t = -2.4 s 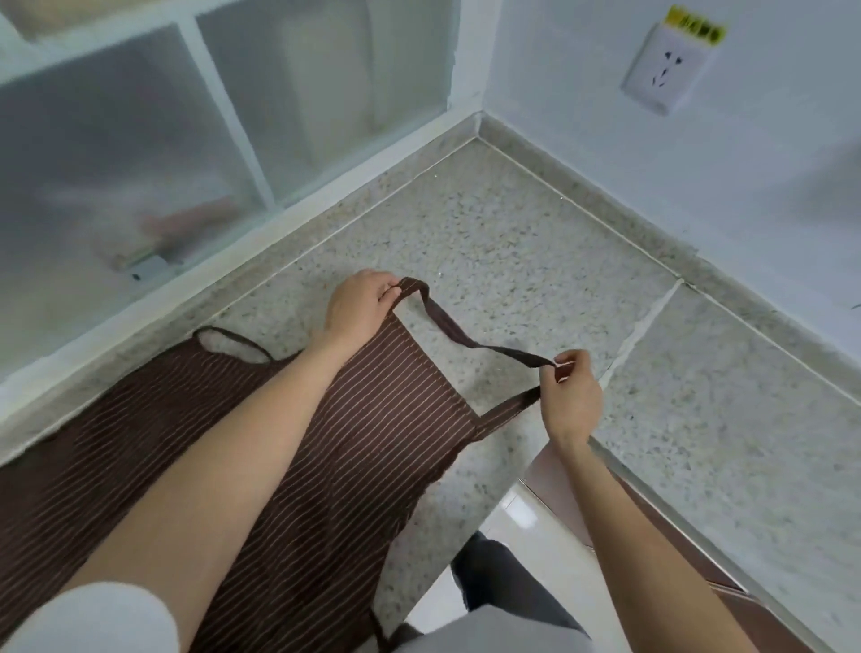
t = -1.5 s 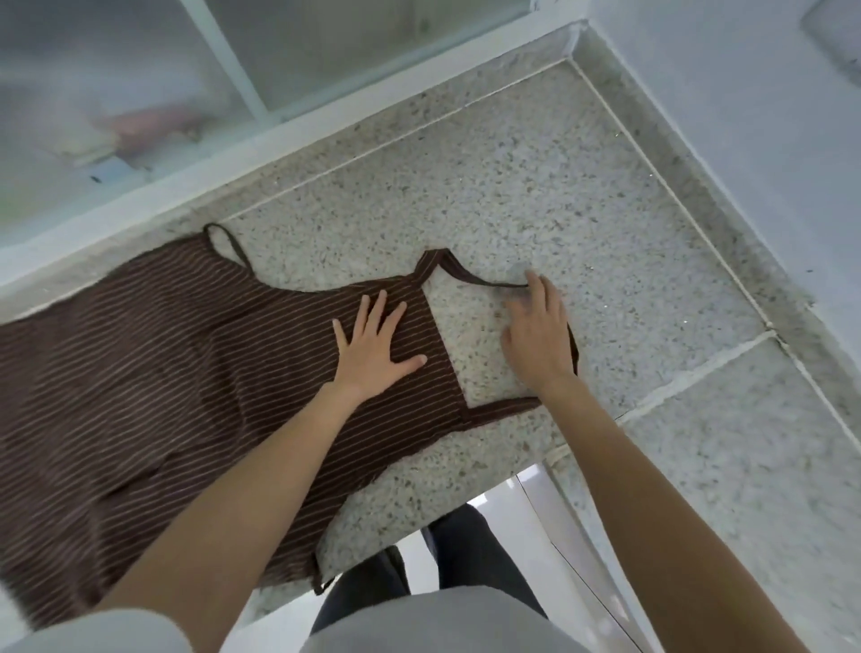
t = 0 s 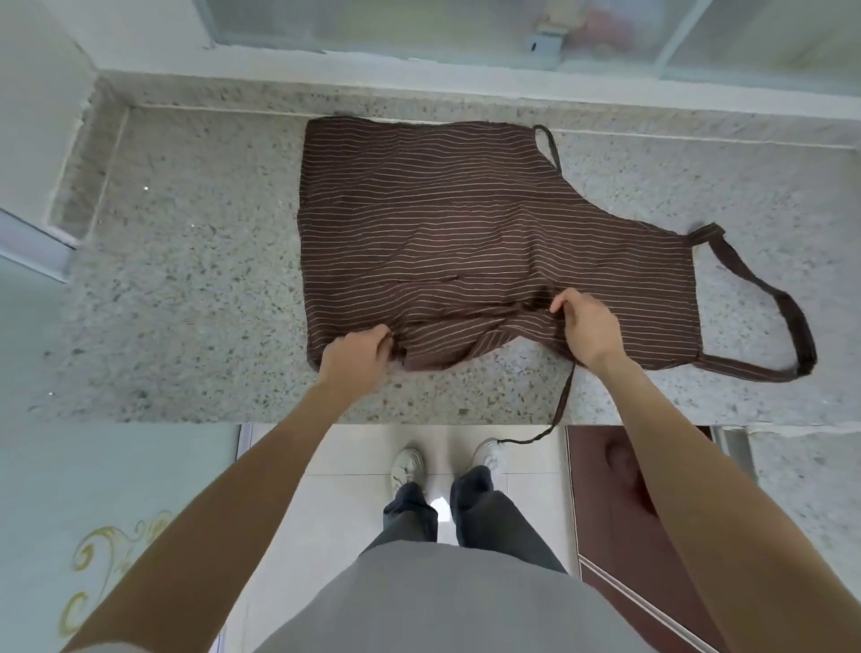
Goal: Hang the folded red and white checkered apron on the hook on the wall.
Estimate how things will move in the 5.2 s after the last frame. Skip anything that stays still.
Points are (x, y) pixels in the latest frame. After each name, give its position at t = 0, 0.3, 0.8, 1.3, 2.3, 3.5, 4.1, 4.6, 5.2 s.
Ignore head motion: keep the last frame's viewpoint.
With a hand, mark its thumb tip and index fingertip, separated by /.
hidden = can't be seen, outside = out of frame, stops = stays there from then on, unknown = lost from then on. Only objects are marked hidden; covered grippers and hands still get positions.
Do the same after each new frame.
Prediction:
brown apron with thin white stripes: (478, 256) (479, 251) (476, 249) (488, 266) (524, 317) (479, 215) (469, 209) (460, 224) (439, 253)
left hand: (386, 336)/(383, 340) (381, 302)/(391, 284) (416, 359)/(417, 347) (344, 337)/(351, 324) (320, 357)/(327, 349) (334, 125)/(330, 128) (419, 152)/(417, 143) (478, 254)/(473, 190) (526, 259)/(507, 236)
right hand: (571, 305)/(556, 309) (533, 313)/(540, 295) (526, 344)/(520, 335) (582, 372)/(578, 356) (649, 336)/(645, 332) (529, 128)/(530, 130) (530, 145)/(545, 134) (541, 282)/(562, 257) (609, 284)/(622, 284)

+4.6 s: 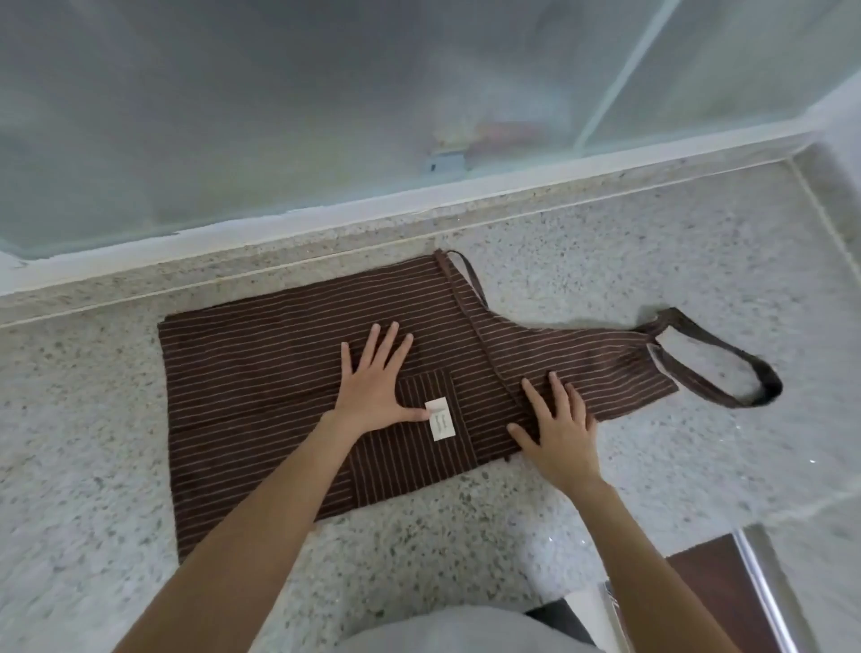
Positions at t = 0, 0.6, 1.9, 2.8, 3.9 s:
brown apron with thin white stripes: (404, 377) (388, 436) (421, 425) (416, 441) (429, 400)
left hand: (434, 415)/(409, 332) (490, 414)/(461, 384) (535, 423)/(523, 370) (366, 573)/(350, 523) (259, 402)/(260, 393)
right hand: (512, 424)/(528, 383) (588, 410)/(601, 403) (636, 420)/(628, 389) (485, 523)/(472, 509) (453, 335)/(457, 332)

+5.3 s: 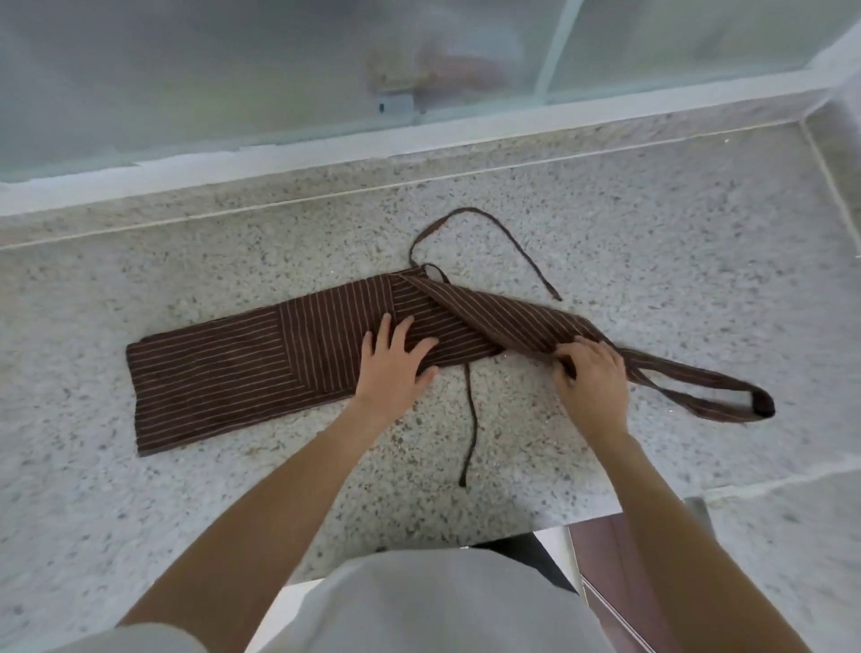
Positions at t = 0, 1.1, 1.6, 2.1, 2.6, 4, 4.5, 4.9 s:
brown apron with thin white stripes: (370, 337) (392, 332) (396, 332) (376, 335) (372, 346) (460, 315) (509, 329) (514, 328)
left hand: (435, 364)/(432, 338) (466, 358)/(432, 307) (283, 400)/(290, 390) (185, 409)/(133, 391) (156, 365)/(147, 366) (390, 382)/(351, 362) (401, 388)/(408, 362) (403, 393)/(414, 368)
right hand: (559, 363)/(561, 356) (605, 318)/(615, 288) (370, 397)/(355, 378) (356, 426)/(346, 397) (343, 441)/(348, 390) (488, 296)/(502, 274) (599, 327)/(611, 310) (625, 322)/(628, 305)

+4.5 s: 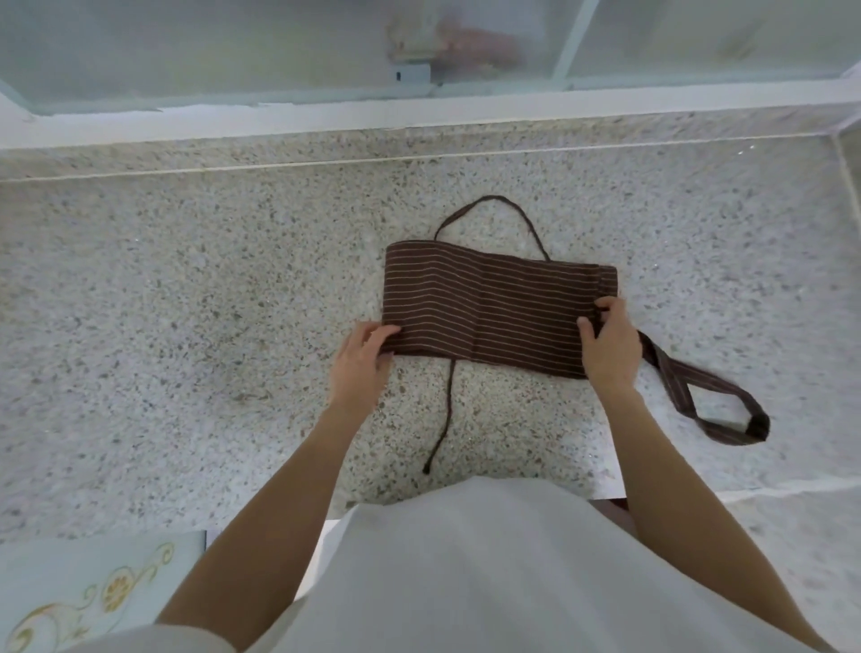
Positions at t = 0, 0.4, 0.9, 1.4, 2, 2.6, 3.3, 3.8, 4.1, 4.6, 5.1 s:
brown apron with thin white stripes: (498, 310) (503, 310) (502, 309) (502, 305) (524, 255) (529, 251) (522, 254) (530, 229) (530, 229) (493, 312) (493, 318)
left hand: (387, 355)/(395, 330) (388, 361)/(401, 338) (391, 281)/(418, 256) (424, 391)/(427, 382) (490, 194)/(492, 186) (509, 248)/(515, 216) (419, 268)/(440, 237) (496, 244)/(486, 220) (495, 205)/(475, 205) (488, 331)/(483, 299) (488, 339)/(482, 294)
right hand: (587, 318)/(602, 304) (615, 317)/(620, 301) (485, 357)/(482, 338) (551, 344)/(534, 312) (556, 304)/(557, 308) (561, 291)/(575, 277) (545, 319)/(542, 279) (576, 238)/(578, 244) (575, 217)/(588, 212) (512, 351)/(516, 365) (503, 342)/(510, 301)

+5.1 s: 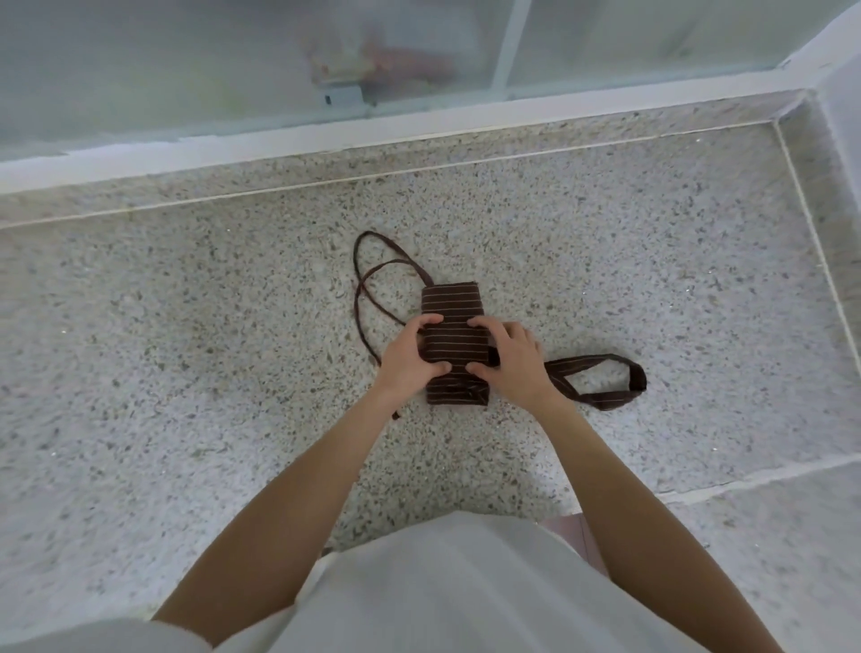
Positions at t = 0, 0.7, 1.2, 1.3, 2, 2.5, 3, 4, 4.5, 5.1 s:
brown apron with thin white stripes: (455, 342) (464, 391) (466, 381) (462, 378) (513, 333) (504, 331) (512, 304) (473, 330) (485, 332) (443, 387)
left hand: (451, 365)/(441, 319) (462, 415)/(447, 379) (457, 396)/(455, 359) (455, 393)/(449, 355) (429, 413)/(428, 415) (393, 385)/(392, 392) (402, 385)/(415, 388) (422, 373)/(445, 386) (429, 384)/(452, 377) (413, 356)/(410, 359)
right hand: (466, 366)/(471, 323) (467, 422)/(481, 378) (472, 410)/(479, 364) (469, 397)/(480, 359) (507, 353)/(531, 341) (501, 359)/(535, 329) (509, 337)/(546, 306) (486, 379)/(477, 315) (503, 365)/(504, 310) (448, 392)/(464, 360)

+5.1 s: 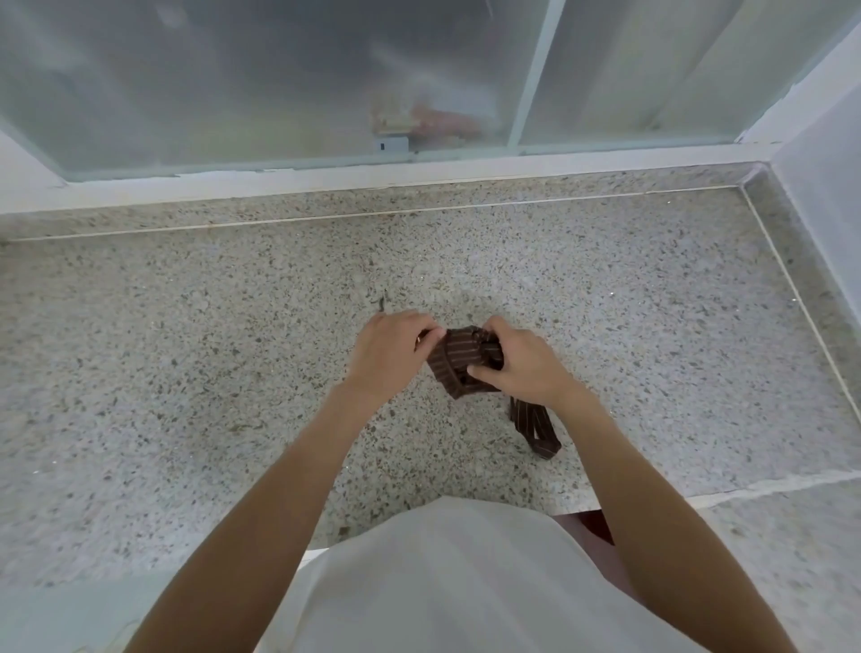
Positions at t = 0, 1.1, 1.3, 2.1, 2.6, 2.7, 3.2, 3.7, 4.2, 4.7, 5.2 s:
brown apron with thin white stripes: (464, 359) (445, 281) (444, 285) (452, 288) (443, 295) (443, 295) (441, 295) (434, 302) (434, 300) (432, 307) (494, 425)
left hand: (442, 326)/(438, 333) (419, 313)/(426, 304) (406, 331)/(406, 329) (400, 294)/(400, 296) (416, 316)/(420, 306) (419, 314)/(420, 308) (408, 312)/(414, 302) (401, 320)/(403, 316) (391, 317)/(390, 300) (462, 424)/(496, 407) (624, 498)/(615, 493)
right hand: (468, 365)/(482, 340) (429, 307)/(421, 294) (442, 317)/(434, 314) (417, 302)/(415, 301) (427, 311)/(419, 312) (433, 307)/(422, 305) (426, 310)/(417, 305) (429, 306)/(422, 298) (469, 304)/(464, 284) (507, 465)/(517, 449) (676, 520)/(681, 520)

